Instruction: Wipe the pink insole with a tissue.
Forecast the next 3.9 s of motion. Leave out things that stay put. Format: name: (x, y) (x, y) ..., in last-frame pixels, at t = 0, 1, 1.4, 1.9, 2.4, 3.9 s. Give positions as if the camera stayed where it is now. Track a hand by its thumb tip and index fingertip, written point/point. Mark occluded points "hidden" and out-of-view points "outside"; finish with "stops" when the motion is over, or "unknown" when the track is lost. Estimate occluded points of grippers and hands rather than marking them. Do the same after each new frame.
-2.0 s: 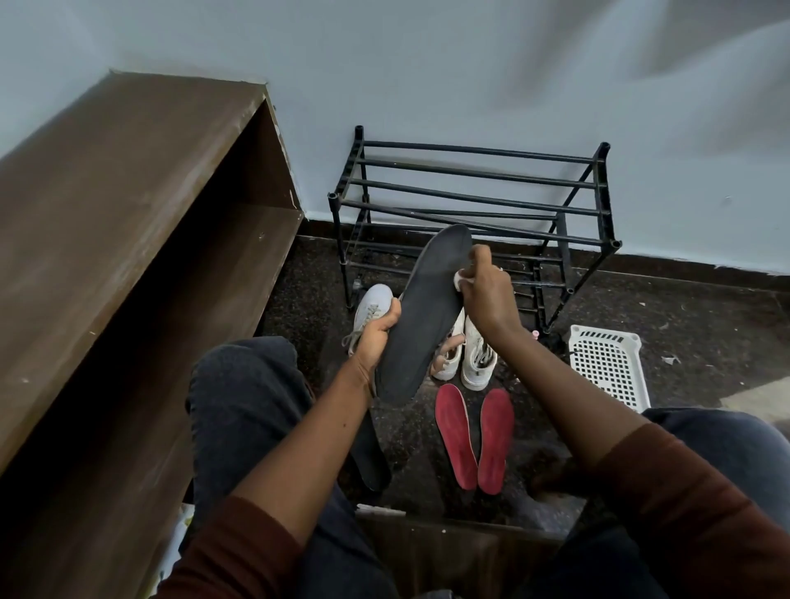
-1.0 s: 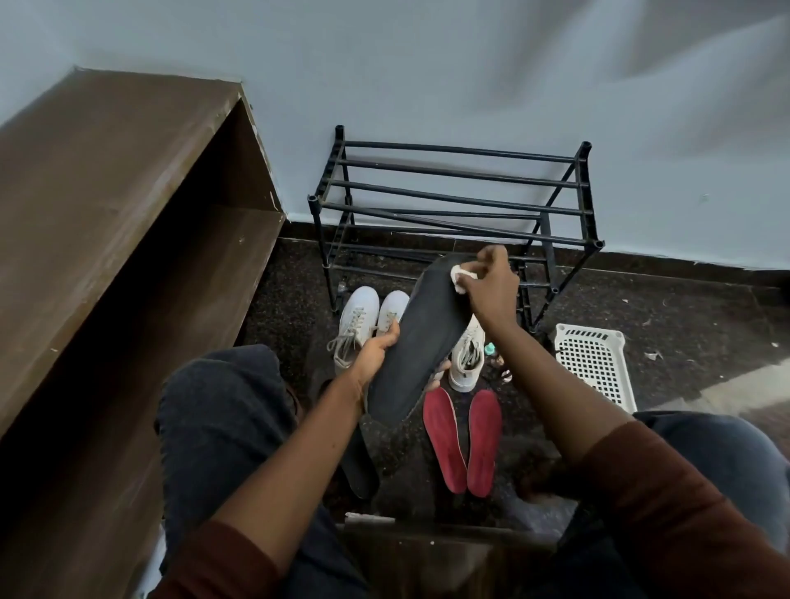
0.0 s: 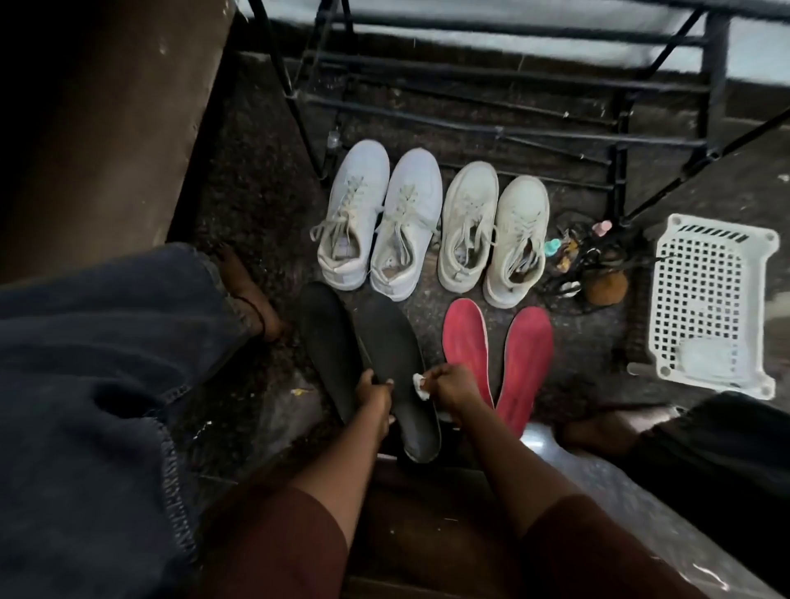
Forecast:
pink insole: (468, 350) (464, 368) (447, 351) (467, 237) (489, 159) (443, 78)
crumpled white tissue: (421, 385) (475, 403) (461, 375) (476, 298) (483, 316) (378, 209)
left hand: (391, 382)/(381, 371) (458, 391)/(457, 388) (437, 347)/(464, 359) (441, 260)/(520, 252) (441, 146)/(586, 170) (373, 29)/(501, 59)
right hand: (413, 385)/(419, 393) (474, 394)/(477, 398) (467, 382)/(449, 377) (485, 305)/(462, 264) (527, 317)/(465, 293) (400, 229)/(368, 221)

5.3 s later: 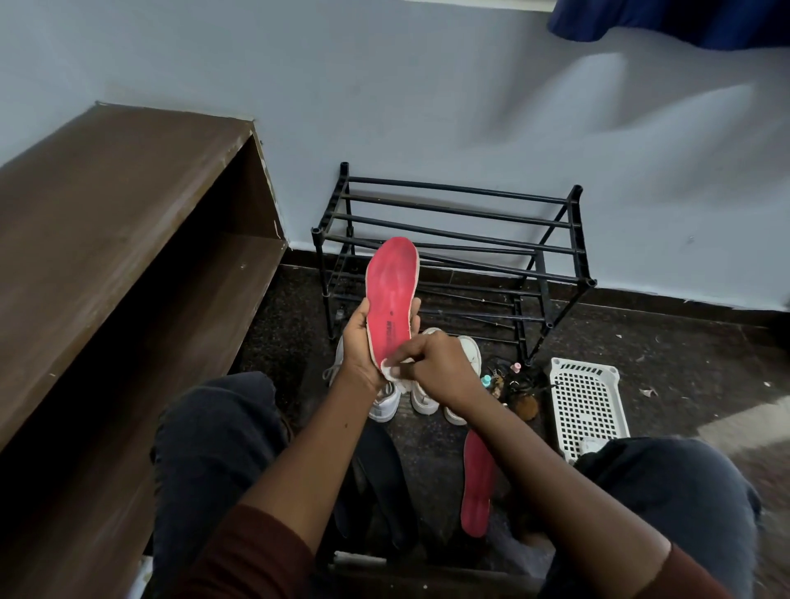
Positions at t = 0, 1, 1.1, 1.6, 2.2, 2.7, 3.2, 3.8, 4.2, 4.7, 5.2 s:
pink insole: (390, 305) (391, 305) (392, 309) (399, 320) (408, 320) (414, 330) (407, 324) (408, 322) (412, 331) (403, 314) (397, 311)
crumpled white tissue: (391, 371) (391, 362) (388, 367) (383, 379) (387, 350) (408, 304) (392, 348) (399, 332) (410, 312) (392, 354) (415, 307)
left hand: (374, 299)/(412, 297) (373, 299)/(415, 298) (373, 300)/(414, 302) (385, 307)/(422, 316) (377, 308)/(426, 323) (386, 309)/(429, 314) (378, 305)/(431, 320) (370, 303)/(430, 314) (388, 314)/(428, 320) (374, 309)/(418, 319) (367, 310)/(411, 315)
right hand: (394, 370)/(385, 359) (399, 359)/(388, 350) (394, 367)/(384, 358) (392, 381)/(396, 362) (394, 348)/(399, 339) (414, 302)/(421, 294) (392, 346)/(408, 336) (404, 332)/(413, 322) (413, 309)/(425, 301) (396, 352)/(408, 343) (416, 304)/(430, 300)

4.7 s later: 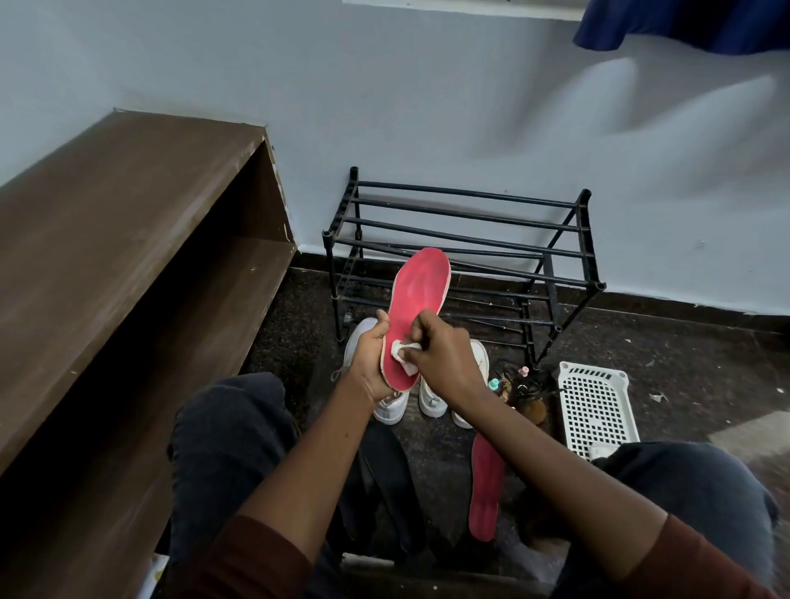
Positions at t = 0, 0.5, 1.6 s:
pink insole: (413, 316) (407, 313) (396, 304)
crumpled white tissue: (404, 354) (426, 309) (395, 363)
left hand: (385, 311)/(428, 320) (378, 311)/(422, 316) (365, 305)/(412, 314)
right hand: (407, 353)/(419, 344) (427, 306)/(441, 301) (397, 366)/(407, 350)

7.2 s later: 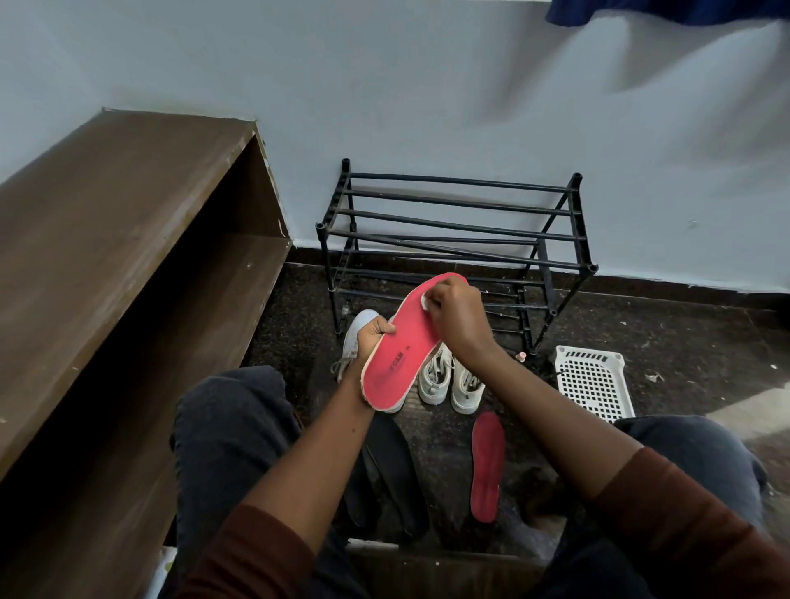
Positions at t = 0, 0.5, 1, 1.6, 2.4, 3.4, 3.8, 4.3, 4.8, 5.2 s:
pink insole: hidden hidden (413, 351) (417, 352) (398, 340) (384, 322) (386, 320) (373, 325) (365, 321) (386, 323)
crumpled white tissue: (426, 301) (411, 308) (400, 321) (399, 323) (386, 339) (374, 348) (378, 331) (384, 329) (368, 380) (397, 312)
right hand: (434, 299)/(431, 303) (417, 309)/(413, 311) (413, 317)/(405, 316) (415, 323)/(407, 321) (392, 341)/(392, 325) (377, 348)/(386, 324) (384, 331)/(387, 310) (387, 331)/(397, 308) (375, 381)/(374, 353) (393, 312)/(408, 294)

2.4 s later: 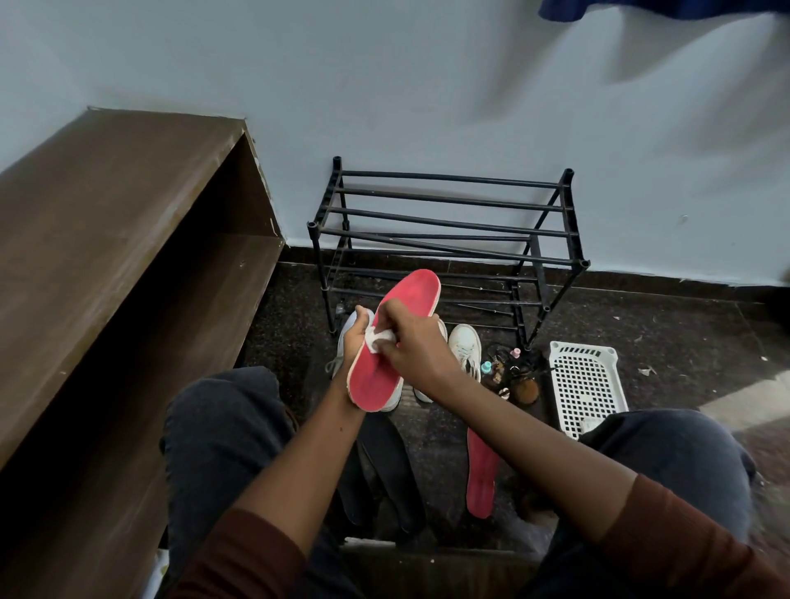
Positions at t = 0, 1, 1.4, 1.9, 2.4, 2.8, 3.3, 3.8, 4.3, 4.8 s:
pink insole: (390, 338) (377, 320) (379, 319) (366, 324) (358, 320) (378, 321) (353, 319) (379, 325) (374, 335) (389, 343)
crumpled white tissue: (378, 338) (366, 347) (370, 330) (376, 328) (360, 379) (389, 311) (367, 384) (383, 321) (361, 368) (403, 303)
left hand: (366, 309)/(402, 322) (359, 297)/(396, 308) (361, 297)/(399, 301) (340, 303)/(381, 302) (336, 300)/(378, 308) (368, 295)/(397, 294) (345, 305)/(374, 300) (363, 297)/(402, 297) (358, 308)/(393, 325) (369, 307)/(409, 319)
right hand: (384, 340)/(383, 324) (369, 347)/(377, 323) (376, 330)/(379, 308) (379, 330)/(389, 307) (367, 380)/(366, 352) (385, 310)/(399, 292) (371, 383)/(377, 353) (382, 322)/(396, 301) (362, 367)/(370, 340) (401, 302)/(413, 283)

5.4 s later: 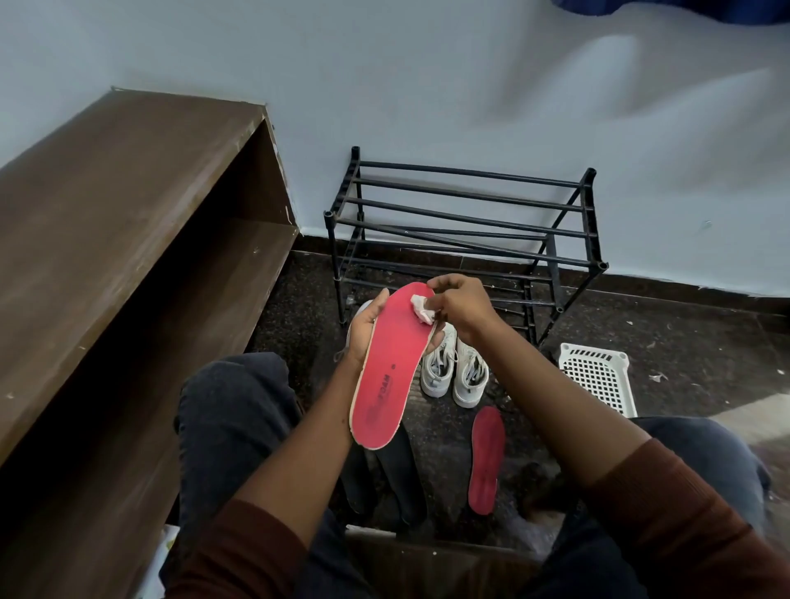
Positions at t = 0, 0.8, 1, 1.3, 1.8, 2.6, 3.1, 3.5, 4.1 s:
pink insole: (391, 363) (393, 377) (397, 375) (397, 371) (402, 375) (406, 377) (396, 377) (400, 373) (396, 369)
crumpled white tissue: (422, 309) (409, 352) (429, 316) (419, 310) (431, 306) (429, 297) (392, 345) (412, 306) (396, 329)
left hand: (396, 289)/(434, 304) (384, 313)/(421, 319) (392, 308)/(434, 320) (394, 307)/(431, 317) (398, 302)/(441, 321) (384, 291)/(452, 318) (381, 303)/(424, 332) (392, 301)/(436, 317) (387, 301)/(425, 325)
right hand: (425, 310)/(426, 292) (409, 351)/(406, 341) (434, 317)/(429, 317) (424, 309)/(419, 304) (433, 306)/(430, 300) (434, 297)/(431, 292) (392, 342)/(386, 334) (417, 309)/(415, 306) (398, 328)/(394, 321)

